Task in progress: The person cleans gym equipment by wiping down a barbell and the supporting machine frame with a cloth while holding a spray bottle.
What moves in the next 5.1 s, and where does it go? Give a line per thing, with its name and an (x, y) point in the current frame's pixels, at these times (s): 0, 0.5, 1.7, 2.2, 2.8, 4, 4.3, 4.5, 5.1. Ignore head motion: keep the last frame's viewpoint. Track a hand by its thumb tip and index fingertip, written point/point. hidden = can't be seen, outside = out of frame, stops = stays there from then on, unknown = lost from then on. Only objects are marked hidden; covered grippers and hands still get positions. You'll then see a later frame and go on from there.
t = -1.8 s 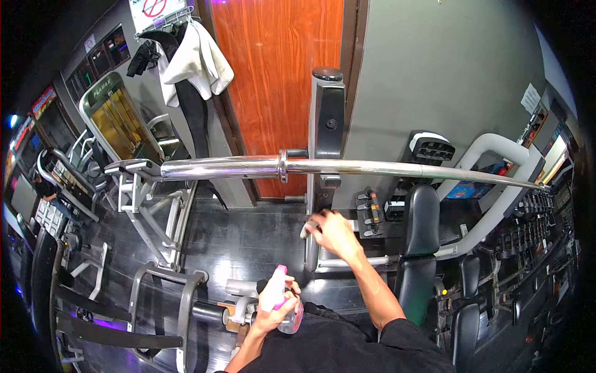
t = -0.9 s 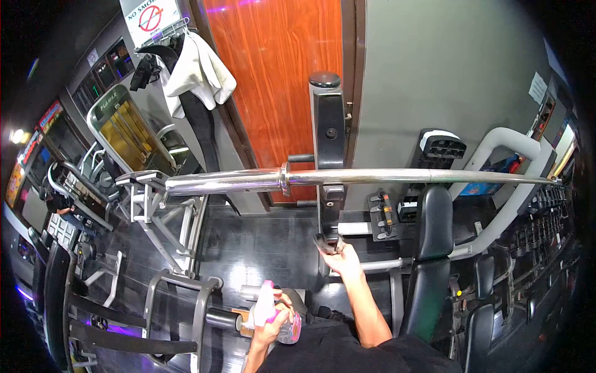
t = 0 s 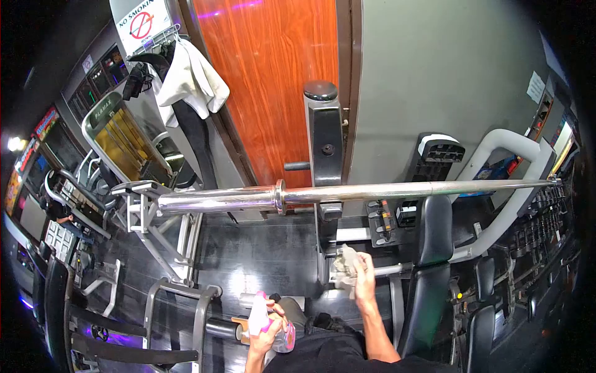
clear spray bottle with pink and white trigger: (272, 325) (281, 321) (278, 323) (272, 326) (277, 331) (280, 323) (279, 320) (278, 322) (286, 319)
gray-beige cleaning cloth: (346, 268) (314, 246) (313, 209) (295, 195) (307, 127) (311, 75) (294, 118) (298, 96) (327, 50)
left hand: (281, 319)/(271, 299) (291, 316)/(283, 295) (291, 317)/(281, 298) (283, 319)/(270, 300) (287, 325)/(277, 307) (290, 318)/(279, 299) (290, 316)/(280, 297) (288, 317)/(277, 298) (301, 322)/(289, 300)
right hand: (355, 258)/(354, 253) (315, 245)/(317, 235) (318, 201)/(322, 185) (306, 207)/(298, 190) (321, 149)/(300, 140) (334, 83)/(319, 76) (313, 121)/(295, 115) (303, 86)/(297, 81) (329, 43)/(330, 35)

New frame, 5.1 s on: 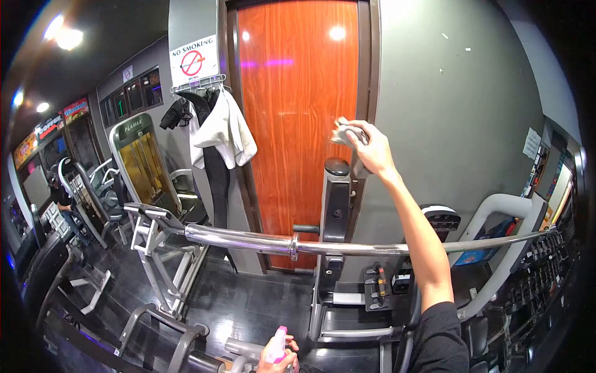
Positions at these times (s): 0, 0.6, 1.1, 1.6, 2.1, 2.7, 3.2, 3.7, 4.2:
clear spray bottle with pink and white trigger: (281, 351) (287, 355) (294, 360) (289, 362) (273, 366) (277, 364) (290, 363) (284, 368) (252, 366)
gray-beige cleaning cloth: (346, 136) (326, 243) (327, 257) (319, 261) (356, 241) (345, 234) (351, 237) (305, 255) (321, 254)
left hand: (294, 355)/(286, 335) (296, 353)/(290, 336) (308, 357)/(304, 339) (299, 355)/(294, 338) (283, 362)/(278, 343) (291, 364)/(287, 344) (305, 364)/(304, 343) (299, 370)/(299, 349) (266, 369)/(260, 349)
right hand: (349, 131)/(350, 123) (331, 250)/(328, 238) (327, 258)/(335, 249) (317, 256)/(323, 247) (358, 231)/(361, 230) (349, 235)/(354, 230) (351, 233)/(357, 227) (323, 262)/(310, 252) (323, 254)/(330, 244)

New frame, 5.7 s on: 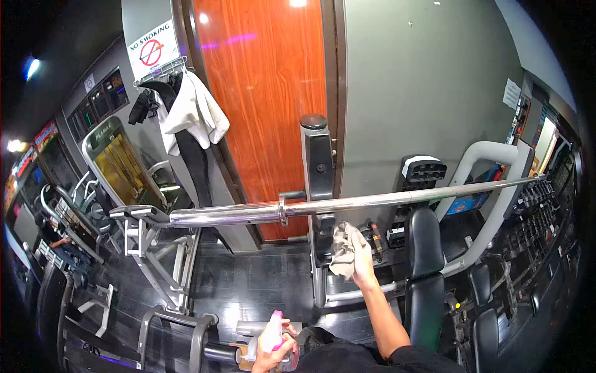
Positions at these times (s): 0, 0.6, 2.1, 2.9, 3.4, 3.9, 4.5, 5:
clear spray bottle with pink and white trigger: (278, 343) (283, 340) (265, 354) (284, 345) (282, 342) (288, 336) (295, 331) (289, 328)
gray-beige cleaning cloth: (346, 249) (341, 239) (319, 249) (305, 209) (325, 184) (320, 207) (346, 198) (332, 196)
left hand: (291, 339)/(282, 319) (295, 335)/(287, 316) (275, 349)/(262, 332) (297, 338)/(289, 320) (295, 335)/(287, 316) (303, 331)/(295, 312) (310, 327)/(302, 308) (302, 324)/(292, 306)
right hand: (351, 232)/(344, 228) (341, 232)/(341, 220) (323, 230)/(314, 223) (313, 215)/(314, 199) (332, 184)/(331, 168) (330, 200)/(322, 188) (363, 203)/(352, 193) (343, 200)/(345, 188)

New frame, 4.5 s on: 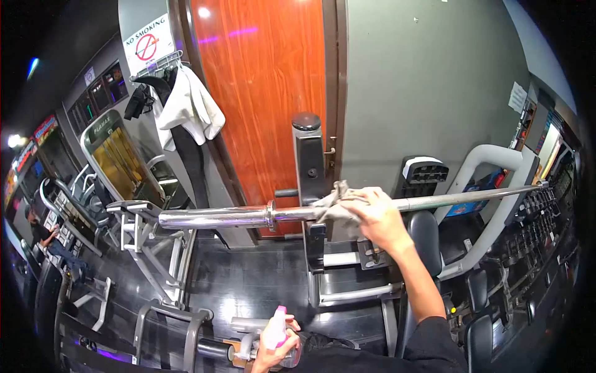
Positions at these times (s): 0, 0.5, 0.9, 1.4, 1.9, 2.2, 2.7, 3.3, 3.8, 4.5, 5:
clear spray bottle with pink and white trigger: (281, 338) (276, 336) (274, 343) (281, 340) (302, 338) (308, 334) (297, 337) (291, 339) (295, 338) (295, 340) (288, 342)
gray-beige cleaning cloth: (339, 205) (324, 202) (329, 200) (386, 207) (378, 203) (357, 216) (423, 215) (385, 205) (378, 204) (374, 200) (360, 207)
left hand: (297, 335)/(289, 316) (289, 333)/(280, 313) (287, 338)/(280, 320) (296, 336)/(288, 316) (318, 337)/(314, 315) (322, 333)/(318, 311) (311, 334)/(306, 312) (306, 335)/(300, 314) (309, 334)/(304, 313) (310, 337)/(304, 316) (302, 338)/(295, 318)
right hand: (357, 211)/(345, 200) (335, 207)/(338, 195) (339, 201)/(339, 192) (384, 216)/(392, 199) (398, 211)/(390, 192) (354, 229)/(349, 213) (420, 224)/(433, 204) (401, 211)/(399, 188) (391, 216)/(383, 193) (381, 215)/(369, 198) (355, 222)/(351, 207)

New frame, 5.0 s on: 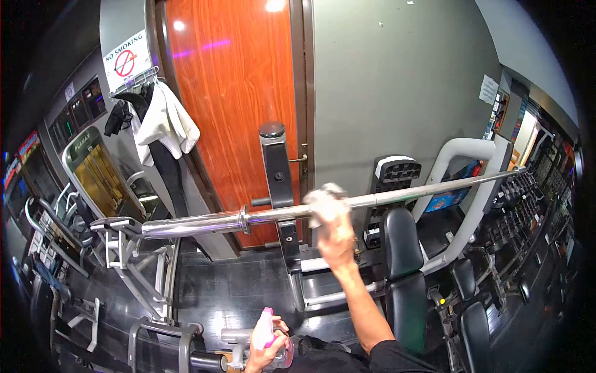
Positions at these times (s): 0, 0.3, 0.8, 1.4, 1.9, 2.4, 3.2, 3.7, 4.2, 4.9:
clear spray bottle with pink and white trigger: (272, 339) (271, 337) (280, 327) (298, 311) (299, 308) (304, 293) (307, 295) (310, 295) (329, 300) (326, 294)
gray-beige cleaning cloth: (325, 204) (363, 206) (308, 229) (340, 232) (304, 227) (336, 215) (316, 235) (378, 205) (325, 193) (307, 196)
left hand: (285, 335)/(277, 316) (285, 334)/(277, 313) (294, 323)/(285, 303) (312, 308)/(305, 288) (312, 304)/(301, 284) (314, 286)/(299, 267) (317, 289)/(297, 274) (323, 289)/(304, 272) (346, 297)/(337, 279) (343, 293)/(336, 273)
right hand: (323, 219)/(316, 205) (365, 212)/(362, 200) (308, 246)/(310, 232) (343, 236)/(353, 223) (313, 241)/(311, 228) (344, 216)/(335, 210) (323, 228)/(310, 223) (390, 206)/(378, 188) (328, 196)/(319, 190) (314, 205)/(306, 193)

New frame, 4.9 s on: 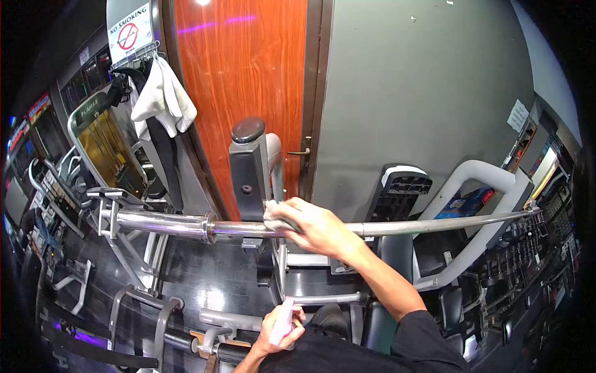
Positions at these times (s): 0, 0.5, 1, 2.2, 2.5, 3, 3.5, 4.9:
clear spray bottle with pink and white trigger: (282, 325) (264, 326) (261, 324) (265, 325) (273, 319) (274, 318) (261, 322) (253, 327)
gray-beige cleaning cloth: (278, 217) (278, 218) (392, 222) (303, 256) (369, 255) (419, 243) (383, 224) (284, 216)
left hand: (302, 326)/(298, 305) (278, 322)/(268, 304) (273, 322)/(262, 299) (275, 322)/(262, 298) (285, 317)/(274, 293) (286, 317)/(276, 293) (273, 319)/(262, 296) (265, 322)/(252, 301)
right hand: (284, 229)/(277, 214) (285, 239)/(276, 222) (396, 244)/(390, 226) (308, 261)/(305, 243) (392, 248)/(380, 238) (415, 255)/(440, 233) (383, 238)/(392, 212) (280, 215)/(268, 206)

